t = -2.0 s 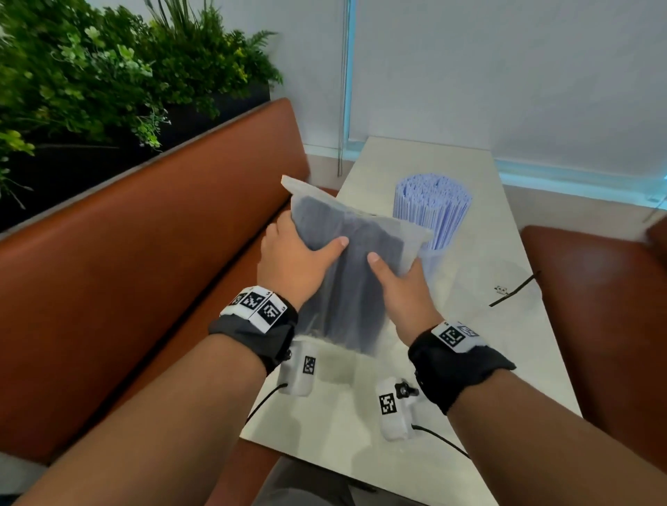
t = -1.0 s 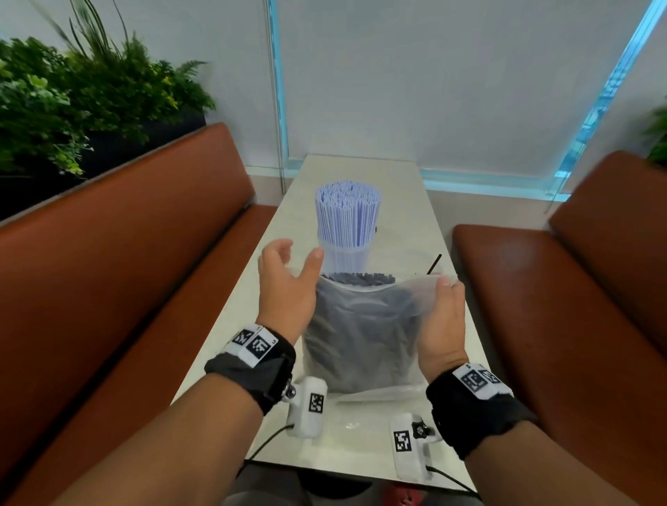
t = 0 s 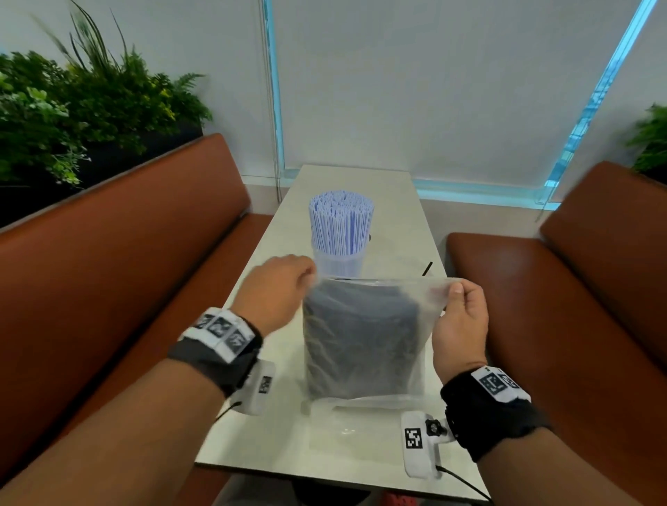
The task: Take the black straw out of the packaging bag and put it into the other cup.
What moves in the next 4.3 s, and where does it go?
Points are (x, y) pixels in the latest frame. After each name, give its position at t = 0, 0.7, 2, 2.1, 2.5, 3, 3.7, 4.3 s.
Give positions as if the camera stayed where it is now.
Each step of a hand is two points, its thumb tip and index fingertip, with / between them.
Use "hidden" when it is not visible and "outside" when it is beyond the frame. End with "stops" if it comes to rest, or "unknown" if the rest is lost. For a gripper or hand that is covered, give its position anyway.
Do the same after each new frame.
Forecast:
translucent plastic bag of black straws: (367, 342) (362, 348) (360, 348) (359, 347) (359, 348) (358, 349) (354, 353) (356, 356)
left hand: (308, 273)/(310, 280) (326, 275)/(328, 285) (335, 304)/(328, 287) (334, 303)/(321, 292) (319, 305)/(329, 289) (334, 306)/(326, 296) (317, 320)/(320, 317) (326, 349)/(321, 349)
right hand: (456, 283)/(442, 281) (397, 301)/(413, 305) (372, 322)/(377, 307) (374, 346)/(379, 306) (371, 337)/(392, 308) (381, 327)/(397, 322) (362, 343)/(387, 335) (373, 355)/(378, 336)

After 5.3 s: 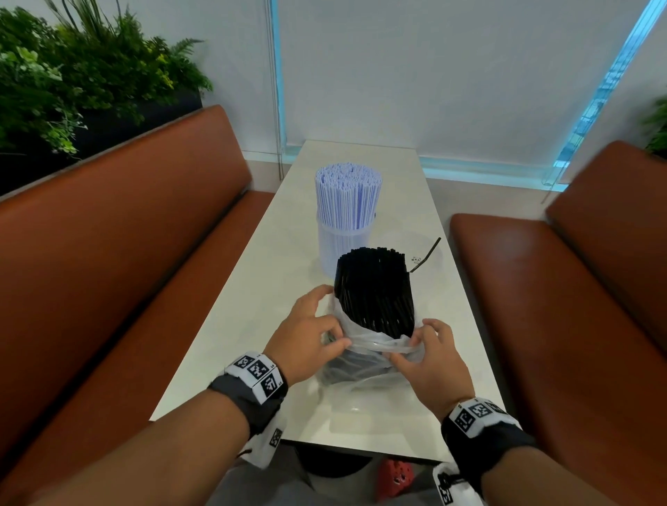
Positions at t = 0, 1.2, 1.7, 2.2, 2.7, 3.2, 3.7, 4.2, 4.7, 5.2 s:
translucent plastic bag of black straws: (373, 339) (389, 364) (393, 372) (390, 367) (393, 363) (387, 360) (382, 357) (387, 352) stops
bunch of black straws: hidden hidden hidden hidden hidden (357, 328) (317, 298) (352, 273) (356, 176) (369, 200)
left hand: (347, 344)/(338, 348) (355, 395)/(371, 372) (376, 347)/(373, 321) (380, 344)/(382, 338) (372, 323)/(373, 319) (361, 315)/(362, 309) (305, 290)/(312, 289) (357, 278)/(362, 270) (377, 166)/(374, 158) (387, 194)/(384, 190)
right hand: (386, 355)/(410, 347) (384, 336)/(381, 338) (398, 341)/(385, 325) (387, 332)/(379, 322) (390, 319)/(384, 331) (385, 315)/(377, 323) (389, 310)/(379, 317) (406, 246)/(388, 258) (422, 235)/(393, 244) (367, 258)/(372, 251)

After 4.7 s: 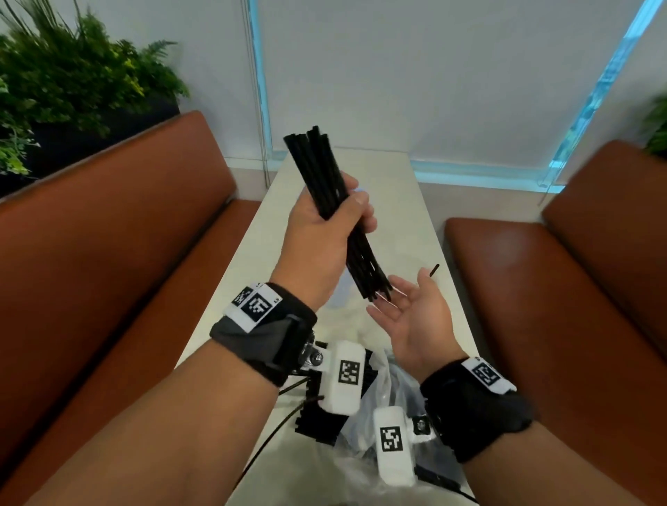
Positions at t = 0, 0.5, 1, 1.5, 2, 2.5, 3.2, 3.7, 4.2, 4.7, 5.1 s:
clear plastic cup: (404, 273) (404, 273) (402, 285) (380, 300) (370, 299) (360, 301) stops
bunch of black straws: (338, 214) (358, 231) (329, 206) (370, 260) (387, 279) stops
bunch of black straws: hidden hidden hidden hidden hidden hidden (341, 362) (323, 357) (295, 339) (297, 314) (325, 279)
left hand: (363, 201)/(359, 194) (376, 229)/(372, 225) (332, 183)/(333, 186) (390, 250)/(382, 248) (348, 287)/(342, 284) (356, 339)/(355, 338) (370, 387)/(373, 369) (354, 363)/(357, 352) (292, 342)/(311, 331) (317, 320)/(319, 310) (345, 280)/(351, 267)
right hand: (418, 270)/(385, 280) (355, 304)/(362, 293) (388, 321)/(393, 299) (373, 320)/(383, 319) (398, 308)/(396, 303) (377, 361)/(397, 373) (381, 352)/(388, 346) (382, 350)/(376, 338) (387, 352)/(373, 343) (368, 281)/(350, 287) (410, 265)/(378, 276)

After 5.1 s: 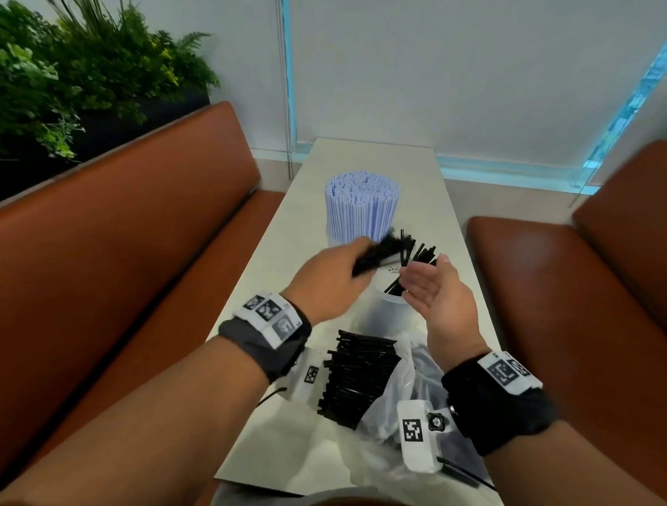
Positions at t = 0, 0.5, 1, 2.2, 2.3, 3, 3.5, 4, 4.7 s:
translucent plastic bag of black straws: (396, 394) (396, 394) (396, 394) (396, 394) (396, 394) (396, 394) (396, 394) (396, 394) (403, 407)
clear plastic cup: (390, 297) (390, 297) (390, 297) (390, 297) (390, 297) (390, 297) (394, 285) stops
bunch of black straws: (354, 266) (353, 197) (368, 202) (379, 252) (383, 255) (376, 217) (379, 240) (409, 264) hidden
left hand: (374, 268)/(380, 255) (372, 179)/(362, 165) (385, 192)/(376, 178) (383, 176)/(391, 183) (393, 177)/(395, 183) (400, 164)/(386, 195) (405, 210)/(394, 225) (421, 250)/(400, 222) (392, 373)/(392, 345)
right hand: (440, 256)/(406, 266) (439, 267)/(411, 273) (445, 254)/(404, 260) (373, 314)/(380, 320) (371, 314)/(380, 321) (379, 278)/(403, 286) (381, 303)/(394, 310) (386, 308)/(384, 313) (395, 356)/(413, 364)

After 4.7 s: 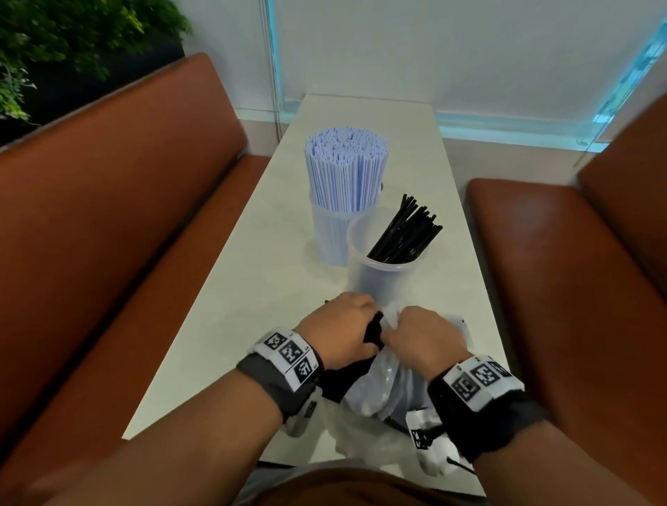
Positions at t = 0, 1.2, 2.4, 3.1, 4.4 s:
translucent plastic bag of black straws: (388, 381) (381, 370) stops
bunch of black straws: (367, 329) (287, 297) (322, 187) (332, 199) (388, 218)
left hand: (378, 345)/(380, 316) (275, 298)/(275, 290) (349, 175)/(341, 170) (359, 191)/(352, 181) (365, 231)/(353, 207)
right hand: (382, 328)/(400, 335) (392, 303)/(380, 312) (406, 232)/(362, 245) (339, 266)/(358, 276) (376, 273)/(382, 269)

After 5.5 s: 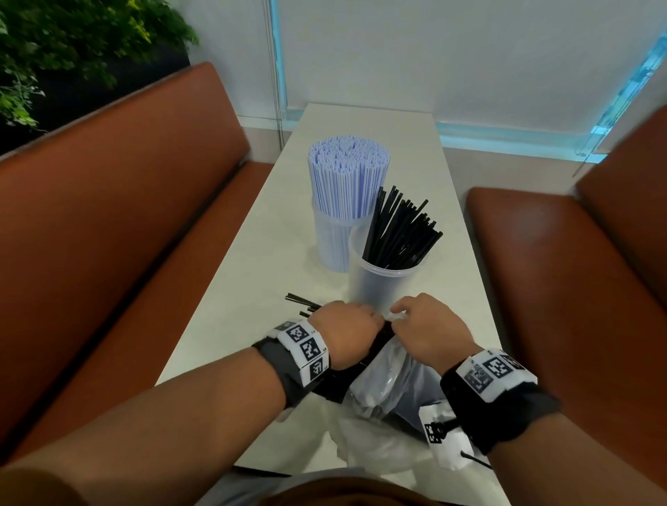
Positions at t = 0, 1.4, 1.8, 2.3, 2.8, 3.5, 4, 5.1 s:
bunch of black straws: (354, 326) (327, 205) (339, 225) (350, 223) (349, 197) (398, 229) (412, 229) (390, 232)
left hand: (366, 336)/(372, 324) (354, 188)/(345, 181) (354, 205)/(346, 200) (364, 194)/(359, 190) (363, 174)/(361, 178) (429, 239)/(394, 175) (439, 249)/(422, 192) (401, 225)/(406, 200)
right hand: (398, 318)/(390, 308) (416, 245)/(381, 257) (395, 252)/(362, 264) (350, 282)/(366, 288) (376, 279)/(380, 285) (374, 282)/(379, 280) (387, 284)/(382, 277) (369, 277)/(374, 276)

